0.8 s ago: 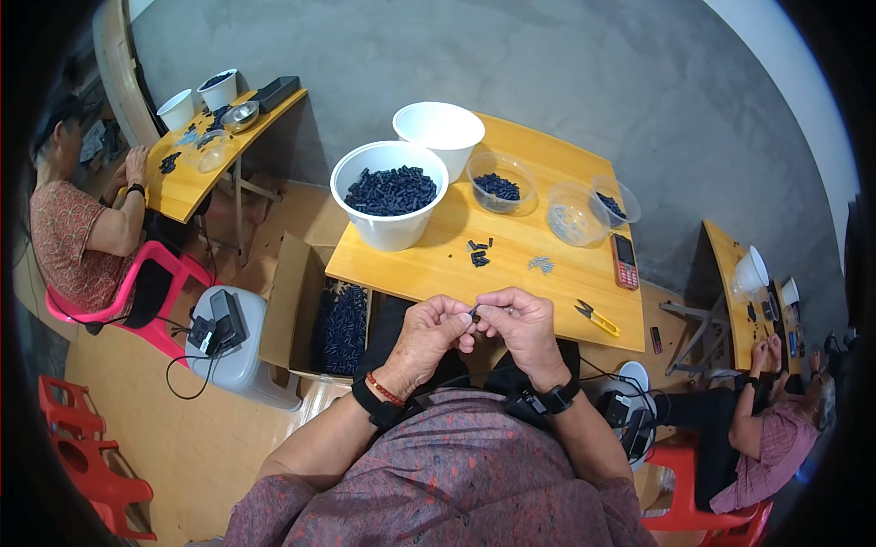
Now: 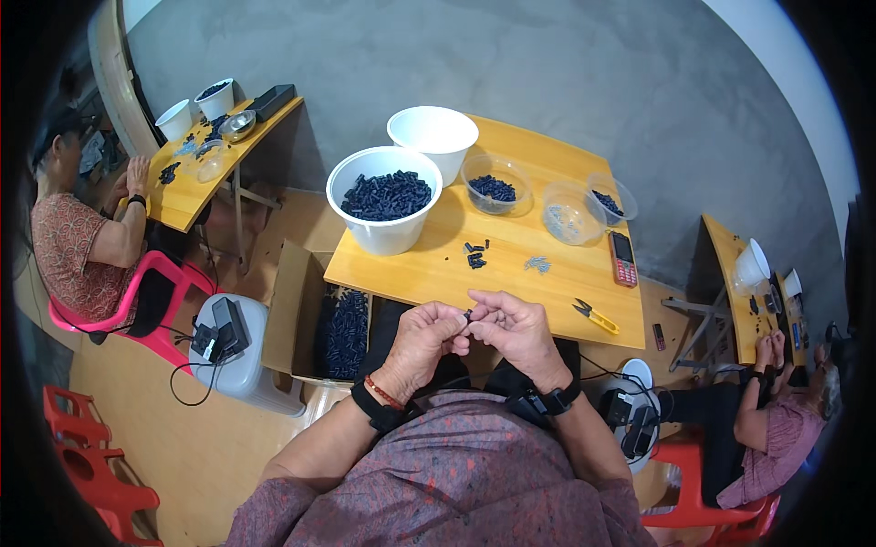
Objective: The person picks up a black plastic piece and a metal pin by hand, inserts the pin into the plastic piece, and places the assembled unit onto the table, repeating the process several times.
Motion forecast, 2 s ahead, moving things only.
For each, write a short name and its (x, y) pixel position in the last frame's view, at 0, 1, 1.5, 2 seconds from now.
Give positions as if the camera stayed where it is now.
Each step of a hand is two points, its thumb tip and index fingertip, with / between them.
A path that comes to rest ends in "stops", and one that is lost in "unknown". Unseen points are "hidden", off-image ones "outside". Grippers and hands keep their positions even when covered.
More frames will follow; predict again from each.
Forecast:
left hand: (460, 318)/(463, 320) (451, 314)/(453, 320) (348, 277)/(351, 279) (326, 280)/(315, 285)
right hand: (474, 323)/(470, 308) (455, 328)/(458, 320) (473, 321)/(472, 312) (504, 249)/(500, 240)

